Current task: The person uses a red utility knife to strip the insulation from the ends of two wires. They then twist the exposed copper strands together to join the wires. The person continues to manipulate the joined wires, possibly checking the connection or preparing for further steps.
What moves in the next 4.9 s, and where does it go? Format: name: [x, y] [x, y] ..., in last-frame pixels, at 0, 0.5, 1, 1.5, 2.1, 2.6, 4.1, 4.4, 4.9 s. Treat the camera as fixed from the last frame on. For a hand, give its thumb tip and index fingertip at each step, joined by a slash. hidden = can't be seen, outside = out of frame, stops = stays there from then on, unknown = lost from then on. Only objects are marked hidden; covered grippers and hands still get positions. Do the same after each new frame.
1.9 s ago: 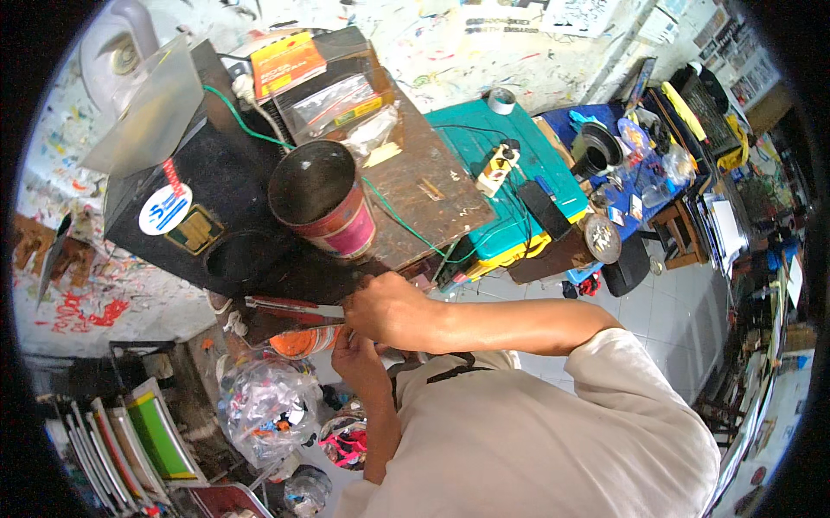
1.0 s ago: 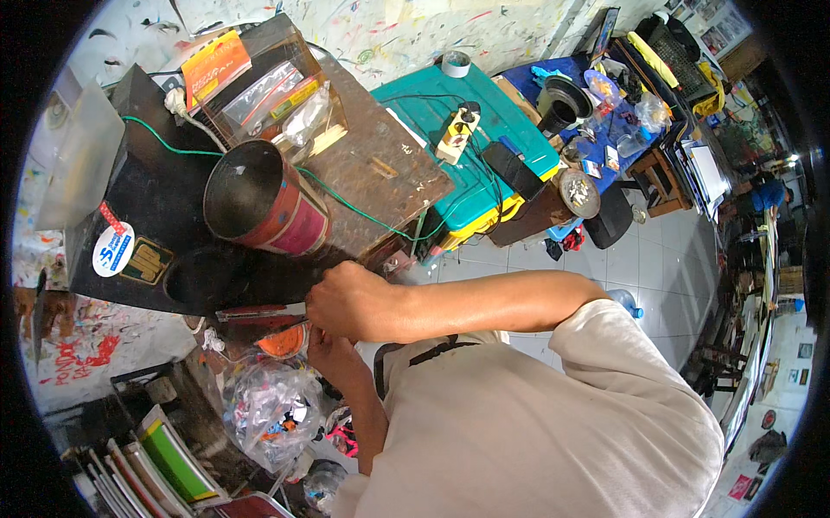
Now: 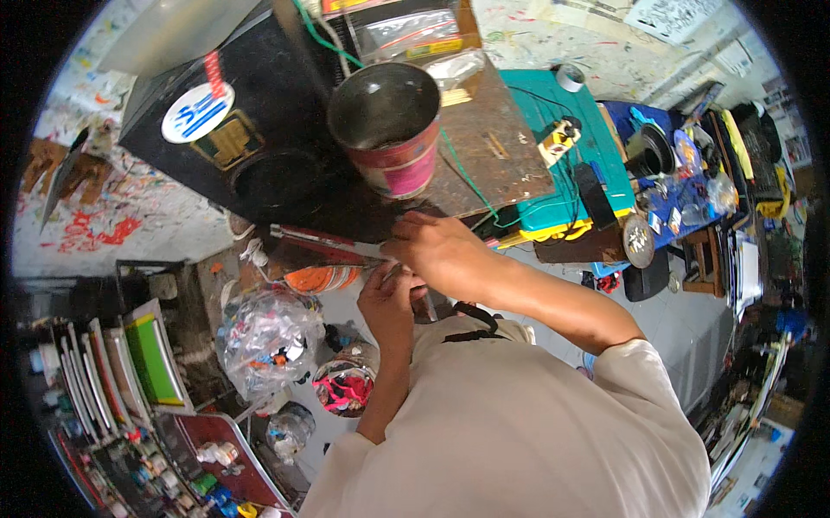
red and silver utility knife: [329, 242] [341, 243] [344, 245] [344, 245] [337, 244] [345, 244] stops
left hand: [406, 269]/[401, 259] [412, 265]/[414, 257] [416, 267]/[422, 264] [419, 269]/[423, 264] [417, 275]/[417, 263] stops
right hand: [413, 273]/[401, 257] [424, 239]/[419, 236] [491, 152]/[495, 143] [491, 150]/[494, 141] [405, 265]/[408, 252] [456, 208]/[455, 206] [499, 165]/[506, 163] [481, 203]/[482, 196] [421, 244]/[422, 242]

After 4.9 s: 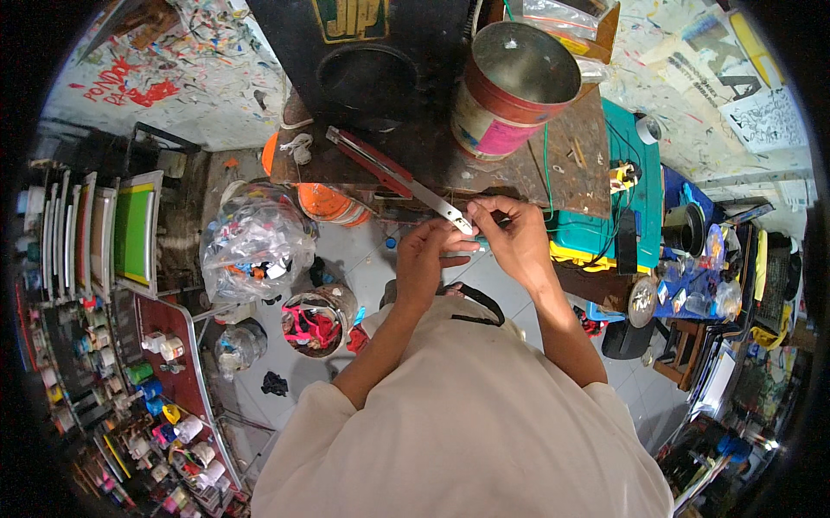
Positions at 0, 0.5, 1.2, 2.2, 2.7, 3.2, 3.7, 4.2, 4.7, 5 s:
left hand: [444, 224]/[459, 226] [442, 223]/[456, 224] [442, 218]/[455, 223] [433, 211]/[447, 215] stops
right hand: [475, 209]/[473, 208] [464, 212]/[465, 212] [461, 215]/[461, 213] [564, 176]/[569, 173] [567, 174]/[571, 171] [478, 218]/[478, 210] [454, 221]/[452, 212] [454, 223]/[456, 211] [456, 213]/[460, 210] [457, 211]/[459, 211]

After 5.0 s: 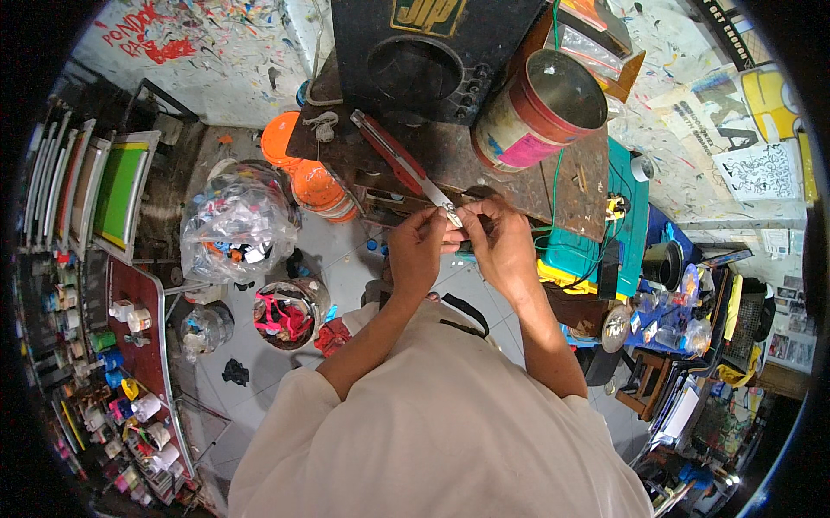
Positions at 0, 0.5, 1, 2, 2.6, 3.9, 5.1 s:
right hand: [468, 214]/[468, 214] [465, 215]/[468, 214] [482, 212]/[481, 210] [579, 176]/[586, 178] [462, 208]/[461, 202] [461, 226]/[454, 231] [444, 215]/[453, 212]

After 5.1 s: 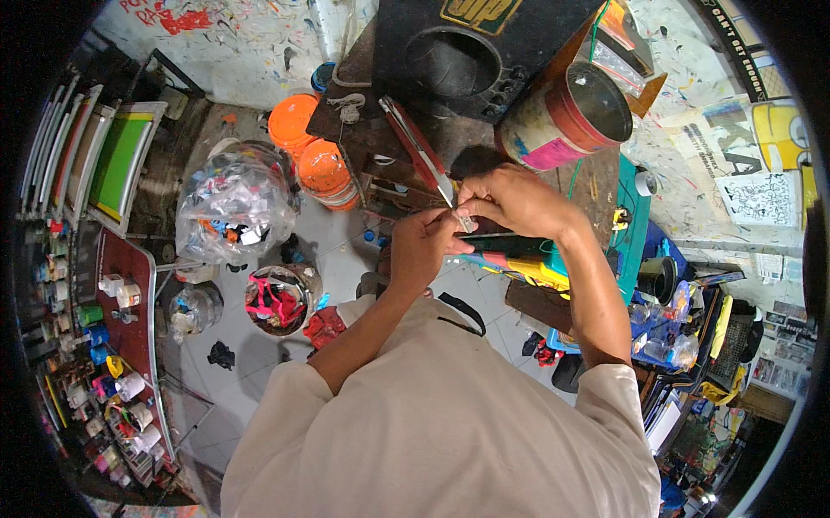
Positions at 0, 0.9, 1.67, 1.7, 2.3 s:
right hand: [464, 209]/[471, 207] [449, 242]/[455, 240] [477, 210]/[472, 211] [477, 212]/[472, 212] [476, 220]/[474, 215]

